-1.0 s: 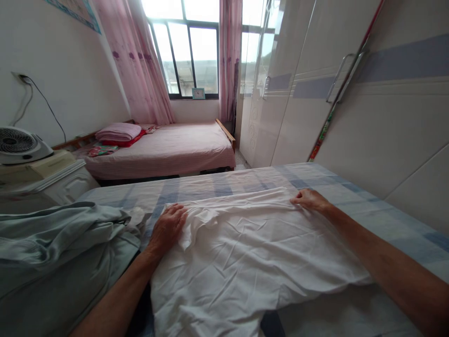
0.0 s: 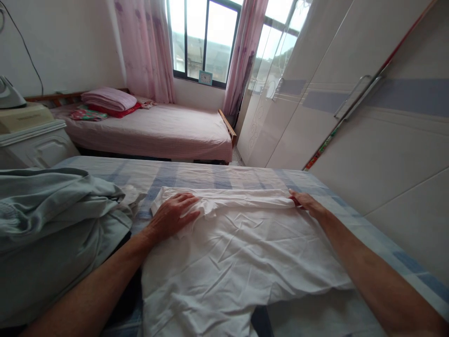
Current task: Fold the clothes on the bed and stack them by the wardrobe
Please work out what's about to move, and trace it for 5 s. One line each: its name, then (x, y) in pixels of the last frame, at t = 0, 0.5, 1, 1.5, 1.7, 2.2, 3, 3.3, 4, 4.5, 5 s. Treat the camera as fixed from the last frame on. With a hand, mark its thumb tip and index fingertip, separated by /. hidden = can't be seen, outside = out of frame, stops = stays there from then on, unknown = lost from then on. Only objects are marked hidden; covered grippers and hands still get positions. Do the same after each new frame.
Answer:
white T-shirt with colorful print: (235, 253) (232, 259) (230, 256) (225, 259) (224, 256) (229, 253) stops
left hand: (198, 212)/(201, 201) (199, 218)/(204, 215) (187, 204)/(187, 194) (188, 202)/(191, 199) (201, 220)/(197, 217) (195, 226)/(201, 222) (171, 237)/(187, 228) (186, 223)/(186, 225) (179, 195)/(177, 200) (182, 201)/(184, 192) (174, 209)/(182, 195)
right hand: (290, 192)/(290, 202) (279, 194)/(281, 197) (268, 196)/(266, 189) (216, 228)/(214, 217) (218, 219)/(214, 217) (215, 220)/(214, 215) (226, 210)/(224, 210) (226, 209)/(223, 209) (223, 208)/(218, 198) (224, 205)/(221, 196) (222, 210)/(216, 208)

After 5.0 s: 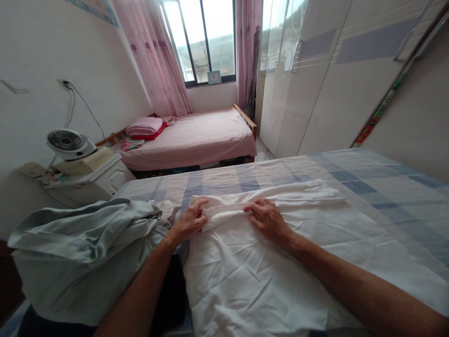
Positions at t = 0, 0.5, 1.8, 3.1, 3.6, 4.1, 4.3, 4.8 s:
white T-shirt with colorful print: (269, 256) (270, 258) (270, 258) (276, 220) (274, 223) (268, 224) (267, 225) (272, 225)
left hand: (204, 218)/(210, 203) (210, 210)/(210, 204) (199, 301)/(221, 281) (209, 248)/(206, 243) (204, 277)/(202, 248) (208, 257)/(208, 236) (206, 256)/(206, 235) (200, 260)/(201, 235)
right hand: (252, 215)/(245, 212) (243, 225)/(239, 206) (334, 262)/(313, 241) (368, 212)/(363, 205) (384, 225)/(371, 213) (364, 236)/(350, 229) (362, 232)/(354, 231) (375, 217)/(365, 213)

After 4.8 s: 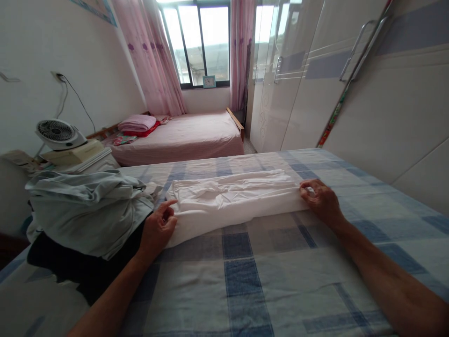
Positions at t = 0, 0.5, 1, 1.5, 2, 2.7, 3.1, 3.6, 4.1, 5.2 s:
left hand: (173, 217)/(176, 202) (191, 215)/(188, 202) (178, 210)/(181, 207) (185, 215)/(184, 202) (174, 203)/(173, 193) (180, 217)/(181, 202) (186, 208)/(186, 198) (183, 204)/(181, 194) (193, 209)/(196, 194) (184, 200)/(189, 196)
right hand: (304, 189)/(300, 189) (285, 200)/(281, 198) (281, 199)/(280, 199) (277, 201)/(276, 203) (279, 186)/(277, 185) (318, 201)/(315, 201) (300, 193)/(308, 200) (295, 183)/(297, 179) (290, 180)/(289, 168) (243, 187)/(242, 189)

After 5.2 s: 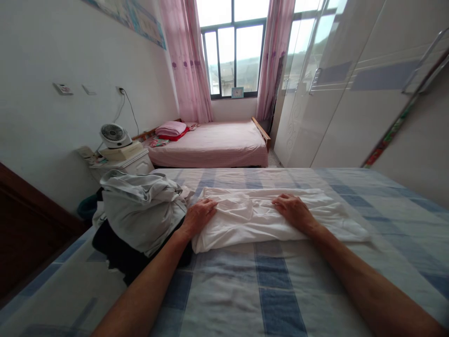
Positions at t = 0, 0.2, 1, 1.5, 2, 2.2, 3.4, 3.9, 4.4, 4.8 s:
left hand: (214, 209)/(219, 205) (209, 207)/(216, 202) (211, 202)/(216, 199) (213, 208)/(219, 201) (212, 212)/(220, 212) (211, 208)/(218, 209) (220, 204)/(221, 194) (218, 204)/(219, 201) (217, 210)/(210, 217) (216, 211)/(209, 215)
right hand: (276, 204)/(274, 205) (276, 203)/(275, 205) (277, 202)/(275, 204) (277, 202)/(276, 205) (278, 202)/(275, 205) (277, 203)/(275, 205) (286, 198)/(287, 189) (319, 197)/(314, 192) (264, 203)/(261, 207) (253, 210)/(251, 211)

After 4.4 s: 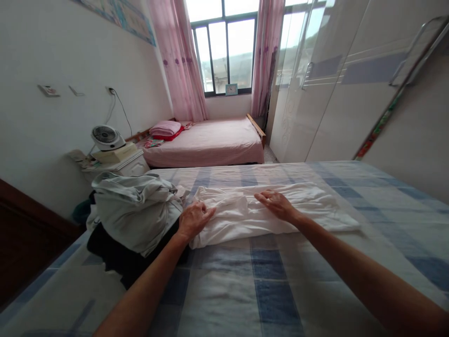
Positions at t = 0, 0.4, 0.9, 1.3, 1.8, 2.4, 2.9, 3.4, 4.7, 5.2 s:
left hand: (213, 208)/(207, 215) (212, 208)/(205, 213) (220, 225)/(220, 220) (212, 214)/(214, 207) (206, 211)/(211, 214) (217, 240)/(222, 218) (222, 230)/(226, 224) (210, 212)/(209, 202) (208, 200)/(198, 212) (216, 211)/(212, 208)
right hand: (258, 199)/(256, 203) (248, 206)/(246, 207) (253, 218)/(248, 218) (247, 205)/(242, 198) (251, 205)/(241, 203) (257, 224)/(250, 224) (250, 203)/(254, 211) (250, 200)/(251, 206) (289, 208)/(286, 198) (292, 206)/(289, 194)

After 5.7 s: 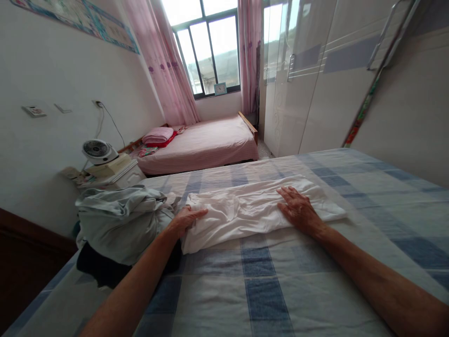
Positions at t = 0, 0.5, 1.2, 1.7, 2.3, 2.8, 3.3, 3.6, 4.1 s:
white T-shirt with colorful print: (254, 211) (256, 210) (289, 204) (291, 201) (295, 201) (289, 187) (265, 146) (250, 181) (251, 215)
right hand: (281, 203)/(277, 191) (234, 219)/(232, 201) (321, 177)/(303, 183) (309, 193)/(304, 175) (260, 231)/(260, 213) (297, 175)/(286, 174) (301, 114)/(292, 113) (291, 183)/(278, 178) (308, 179)/(311, 172)

